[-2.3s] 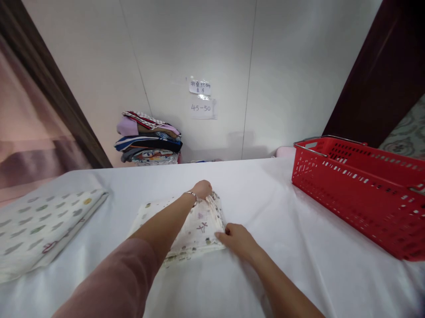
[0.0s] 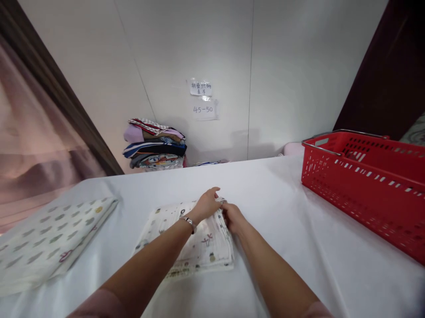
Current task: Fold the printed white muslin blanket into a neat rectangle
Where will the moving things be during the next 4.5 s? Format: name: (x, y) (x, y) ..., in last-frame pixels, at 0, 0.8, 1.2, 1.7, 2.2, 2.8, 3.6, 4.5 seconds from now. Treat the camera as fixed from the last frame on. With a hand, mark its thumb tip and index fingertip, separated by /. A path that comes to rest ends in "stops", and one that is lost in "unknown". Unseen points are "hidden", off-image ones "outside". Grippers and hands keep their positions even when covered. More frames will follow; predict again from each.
white printed muslin blanket: (189, 238) (185, 238) (188, 243) (190, 233) (186, 238) (187, 243) (180, 245) (177, 248)
left hand: (218, 204)/(220, 190) (221, 208)/(219, 195) (172, 209)/(167, 204) (166, 208)/(158, 206) (186, 239)/(187, 222) (160, 288)/(166, 260) (134, 266)/(136, 258) (126, 281)/(135, 265)
right hand: (218, 206)/(219, 208) (219, 201)/(219, 206) (220, 210)/(222, 210) (221, 205)/(221, 203) (218, 210)/(218, 207) (222, 207)/(224, 199) (216, 274)/(207, 259) (216, 269)/(213, 257)

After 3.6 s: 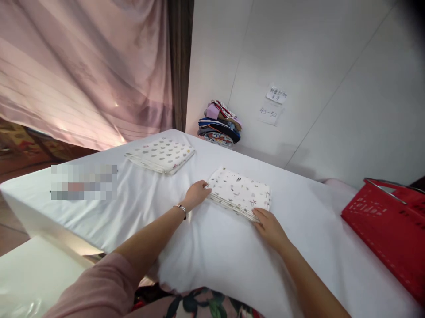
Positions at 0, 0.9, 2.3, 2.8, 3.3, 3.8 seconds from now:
left hand: (210, 189)/(207, 186) (205, 194)/(208, 189) (224, 198)/(223, 189) stops
right hand: (256, 222)/(251, 212) (258, 219)/(254, 213) (267, 194)/(264, 195) (264, 192)/(266, 196) (266, 193)/(267, 196) (267, 195)/(269, 201)

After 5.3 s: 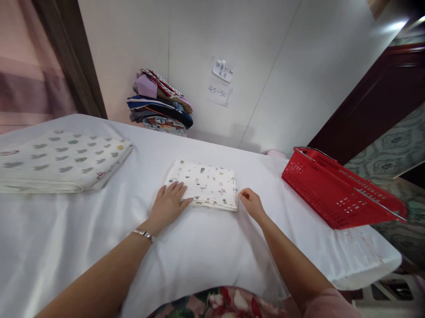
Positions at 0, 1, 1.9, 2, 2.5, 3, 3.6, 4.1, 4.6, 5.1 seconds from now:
white printed muslin blanket: (201, 185) (202, 185) (201, 185) (201, 184) (201, 186) (200, 186) (203, 187) (203, 193) (206, 195) (202, 202)
left hand: (190, 198)/(188, 188) (188, 198)/(189, 193) (187, 195)/(187, 198) (187, 195)/(187, 198) (187, 195)/(186, 199) (186, 195)/(186, 200) (172, 188)/(169, 183) (172, 199)/(163, 188) (180, 194)/(180, 191) (174, 210)/(168, 197)
right hand: (240, 195)/(239, 196) (240, 203)/(232, 203) (234, 191)/(237, 197) (234, 193)/(236, 199) (231, 187)/(235, 193) (231, 180)/(234, 187) (231, 186)/(235, 183) (237, 194)/(239, 185) (220, 217)/(211, 201) (243, 209)/(235, 198)

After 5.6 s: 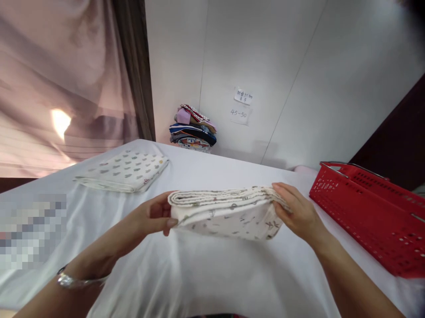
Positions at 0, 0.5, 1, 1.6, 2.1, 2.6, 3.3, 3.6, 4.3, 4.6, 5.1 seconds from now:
white printed muslin blanket: (227, 212) (217, 204) (216, 204) (216, 204) (215, 203) (214, 204) (215, 201) stops
left hand: (175, 223)/(188, 197) (199, 178)/(194, 183) (196, 180)/(191, 188) stops
right hand: (278, 203)/(273, 186) (242, 182)/(238, 171) (249, 178)/(248, 181) (245, 183)/(246, 185) (245, 181)/(245, 185) (244, 182)/(244, 184) (247, 199)/(251, 204) (246, 203)/(251, 205) (251, 200)/(253, 202) (249, 203)/(250, 202) (251, 213)/(254, 202)

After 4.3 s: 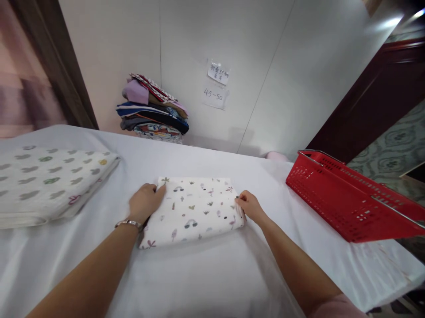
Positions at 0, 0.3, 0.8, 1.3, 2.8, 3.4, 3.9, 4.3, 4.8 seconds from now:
white printed muslin blanket: (195, 208) (195, 208) (194, 208) (197, 209) (202, 213) (199, 209) stops
left hand: (165, 186)/(159, 197) (165, 186)/(159, 196) (166, 187)/(160, 193) (165, 210)/(154, 200) (163, 220)/(155, 208) (163, 218)/(153, 208) (164, 215)/(154, 206) (164, 216)/(154, 206) (161, 201)/(148, 196)
right hand: (236, 201)/(239, 203) (235, 204)/(235, 202) (238, 217)/(240, 202) (244, 215)/(242, 205) (240, 219)/(238, 208) (233, 204)/(234, 196) (231, 196)/(235, 190) (232, 195)/(235, 188) (223, 183)/(231, 177)

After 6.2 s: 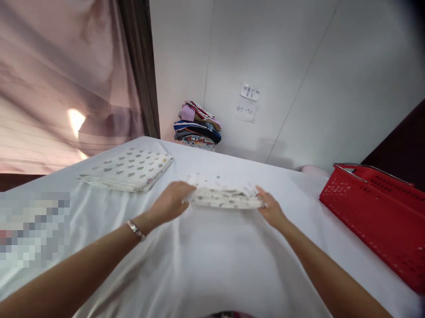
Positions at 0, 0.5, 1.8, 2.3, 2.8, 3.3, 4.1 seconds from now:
white printed muslin blanket: (223, 192) (219, 205) stops
left hand: (185, 200)/(196, 188) (179, 229)/(190, 220) (201, 216)/(200, 223) (194, 217)/(200, 218) (199, 220)/(201, 223) (197, 222)/(198, 225) (196, 214)/(196, 211)
right hand: (260, 204)/(257, 186) (262, 233)/(250, 222) (244, 223)/(240, 226) (243, 224)/(240, 226) (243, 225)/(239, 226) (243, 227)/(239, 229) (250, 202)/(254, 194)

